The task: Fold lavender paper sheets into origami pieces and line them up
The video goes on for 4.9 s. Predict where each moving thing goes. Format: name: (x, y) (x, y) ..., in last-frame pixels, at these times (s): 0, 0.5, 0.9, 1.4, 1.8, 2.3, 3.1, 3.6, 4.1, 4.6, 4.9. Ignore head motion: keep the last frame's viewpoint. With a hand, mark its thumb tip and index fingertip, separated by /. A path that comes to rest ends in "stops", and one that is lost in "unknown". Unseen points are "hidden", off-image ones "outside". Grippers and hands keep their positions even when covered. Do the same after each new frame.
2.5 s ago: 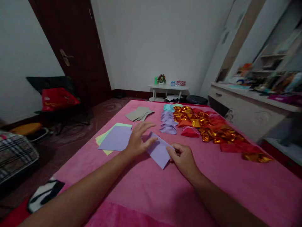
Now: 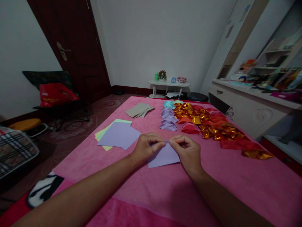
lavender paper sheet: (165, 155) (164, 154) (165, 156) (163, 155) (166, 157) (166, 157) (165, 153) (169, 150) (170, 148) (167, 142) (167, 139)
left hand: (165, 144)/(166, 146) (165, 143)/(165, 139) (163, 144)/(162, 146) (157, 145)/(155, 146) (164, 149)/(165, 148) (161, 149)/(160, 149) (166, 143)/(166, 144) (163, 141)/(159, 144) (163, 136)/(153, 144) (159, 129)/(152, 141) (159, 130)/(153, 142)
right hand: (172, 140)/(174, 144) (172, 140)/(175, 144) (171, 143)/(175, 145) (173, 146)/(173, 147) (173, 146)/(173, 147) (172, 146)/(173, 147) (167, 144)/(169, 144) (174, 140)/(174, 142) (181, 134)/(177, 136) (181, 141)/(176, 132) (178, 138)/(176, 142)

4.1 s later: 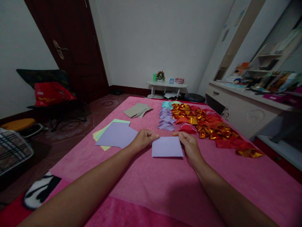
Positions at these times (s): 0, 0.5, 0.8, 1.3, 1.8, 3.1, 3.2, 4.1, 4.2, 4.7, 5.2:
lavender paper sheet: (167, 147) (164, 142) (165, 138) (167, 132) (163, 136) (166, 149) (164, 149) (165, 148) (165, 148) (165, 142) (165, 143)
left hand: (161, 136)/(151, 144) (157, 129)/(150, 141) (157, 130)/(151, 141) (158, 131)/(156, 139) (158, 133)/(155, 124) (164, 143)/(163, 131) (160, 145)/(160, 130) (151, 150)/(164, 144) (151, 153)/(163, 144) (157, 155)/(162, 147) (160, 142)/(150, 146)
right hand: (178, 134)/(174, 136) (178, 140)/(173, 132) (175, 138)/(173, 142) (177, 135)/(176, 139) (166, 144)/(165, 143) (172, 139)/(174, 134) (172, 141)/(176, 136) (185, 160)/(172, 149) (184, 160)/(172, 150) (178, 148)/(179, 156) (178, 148)/(179, 153)

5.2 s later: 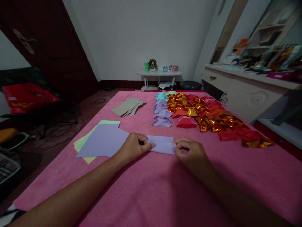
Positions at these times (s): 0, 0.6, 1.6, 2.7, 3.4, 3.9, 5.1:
lavender paper sheet: (161, 145) (161, 145) (159, 132) (161, 132) (161, 133) (162, 131) (162, 130)
left hand: (155, 144)/(143, 150) (155, 150)/(152, 133) (155, 133)/(151, 127) (159, 142)/(156, 131) (159, 137)/(157, 140) (157, 135)/(156, 140) (155, 134)/(154, 135)
right hand: (177, 148)/(178, 155) (172, 149)/(173, 138) (172, 134)/(176, 132) (171, 138)/(172, 131) (171, 136)/(169, 126) (173, 136)/(170, 136) (175, 134)/(176, 137)

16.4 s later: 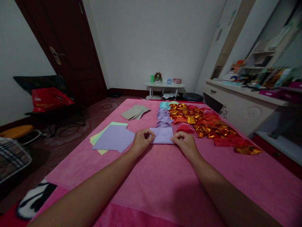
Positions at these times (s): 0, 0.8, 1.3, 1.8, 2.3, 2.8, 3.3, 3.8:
left hand: (153, 138)/(154, 137) (153, 138)/(154, 138) (155, 137)/(155, 136) (160, 141)/(158, 136) (161, 142)/(159, 138) (160, 137)/(159, 140) (159, 134)/(159, 133) (160, 136)/(160, 139)
right hand: (172, 138)/(175, 140) (172, 138)/(175, 140) (172, 137)/(175, 139) (174, 134)/(175, 136) (171, 135)/(173, 136) (172, 136)/(173, 135) (169, 136)/(169, 143) (167, 140)/(167, 141)

